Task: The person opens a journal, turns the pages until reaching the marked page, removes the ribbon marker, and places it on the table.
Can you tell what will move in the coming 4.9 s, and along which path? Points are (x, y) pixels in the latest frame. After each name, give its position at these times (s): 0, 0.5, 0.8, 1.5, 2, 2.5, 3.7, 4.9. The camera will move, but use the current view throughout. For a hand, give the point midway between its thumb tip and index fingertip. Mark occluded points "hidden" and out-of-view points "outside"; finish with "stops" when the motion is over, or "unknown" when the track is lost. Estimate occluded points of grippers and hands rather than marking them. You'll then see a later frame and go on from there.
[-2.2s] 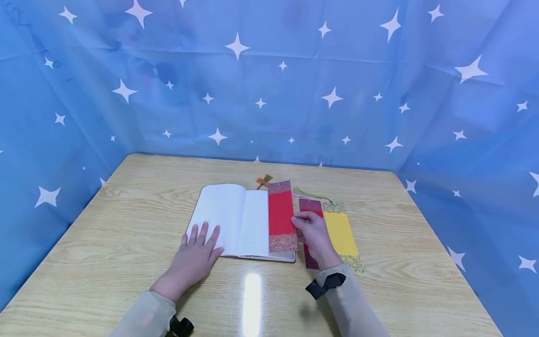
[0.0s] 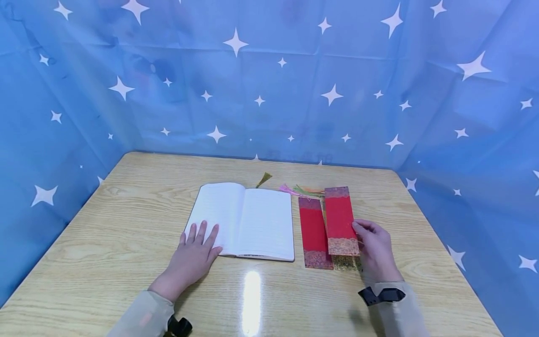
red bookmark with orange tassel: (340, 220) (365, 220) (375, 223) (370, 231) (370, 233) (366, 235) stops
right hand: (361, 222) (386, 221) (395, 224) (391, 233) (391, 234) (384, 230) (335, 227) (290, 247)

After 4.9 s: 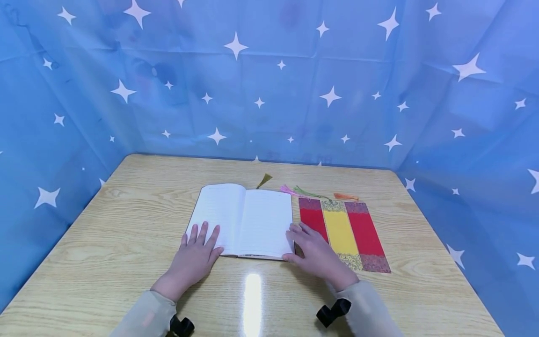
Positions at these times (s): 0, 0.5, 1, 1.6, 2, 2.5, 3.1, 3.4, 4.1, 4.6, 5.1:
right hand: (291, 247) (288, 245) (287, 246) (282, 241) (283, 232) (292, 227) (289, 241) (289, 246) (288, 252) (287, 251) (284, 250)

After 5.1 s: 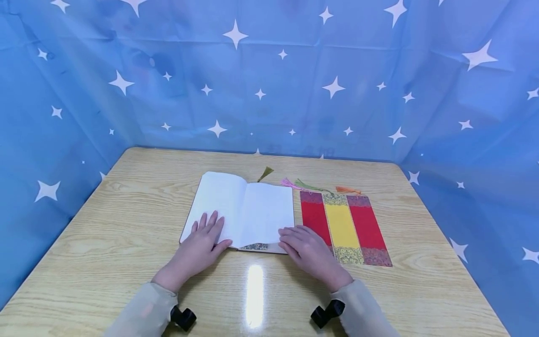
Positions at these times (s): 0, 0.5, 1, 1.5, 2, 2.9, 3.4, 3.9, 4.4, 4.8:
cream bookmark with olive tassel: (256, 246) (256, 246) (256, 246) (256, 246) (256, 246) (256, 246) (256, 246) (256, 246) (255, 215) (255, 216)
left hand: (233, 230) (247, 230) (248, 227) (232, 219) (222, 217) (227, 231) unknown
right hand: (284, 245) (277, 240) (276, 232) (284, 229) (284, 228) (281, 228) (279, 226) (273, 222) (274, 216) (273, 216)

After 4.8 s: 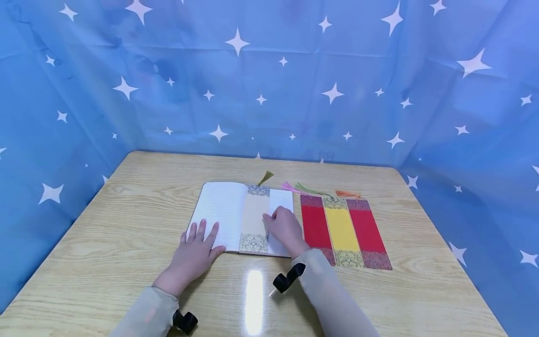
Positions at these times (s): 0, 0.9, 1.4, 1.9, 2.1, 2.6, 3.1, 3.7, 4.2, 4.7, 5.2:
cream bookmark with olive tassel: (256, 218) (257, 218) (259, 218) (270, 220) (275, 219) (283, 221) (288, 222) (295, 223) (305, 221) (319, 221) (338, 221)
right hand: (274, 219) (271, 216) (271, 216) (282, 217) (288, 217) (293, 221) (301, 223) (309, 217) (318, 216) (333, 215) (352, 215)

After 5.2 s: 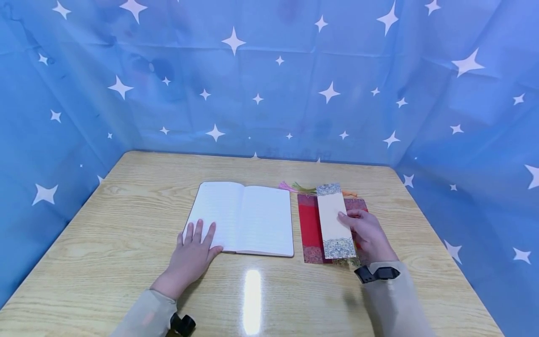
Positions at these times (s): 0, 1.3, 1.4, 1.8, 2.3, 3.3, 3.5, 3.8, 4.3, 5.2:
cream bookmark with olive tassel: (334, 220) (363, 225) (364, 226) (369, 231) (379, 233) (390, 232) (395, 233) (395, 236) (391, 233) (390, 226)
right hand: (348, 214) (376, 217) (378, 217) (384, 221) (395, 223) (409, 228) (411, 229) (412, 230) (414, 229) (395, 222)

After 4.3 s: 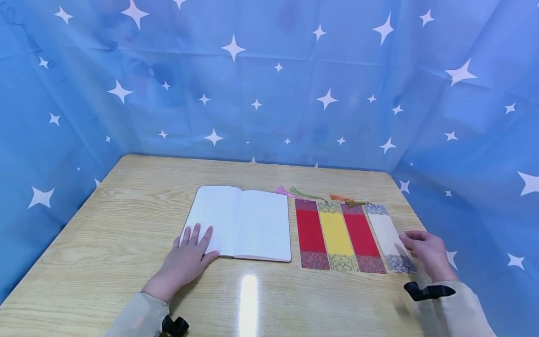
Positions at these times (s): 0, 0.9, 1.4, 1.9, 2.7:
journal with gray-brown cover: (237, 223) (238, 222) (238, 220) (248, 220) (265, 222)
left hand: (220, 240) (218, 244) (208, 233) (212, 220) (255, 252)
right hand: (410, 234) (392, 227) (382, 224) (368, 221) (325, 222)

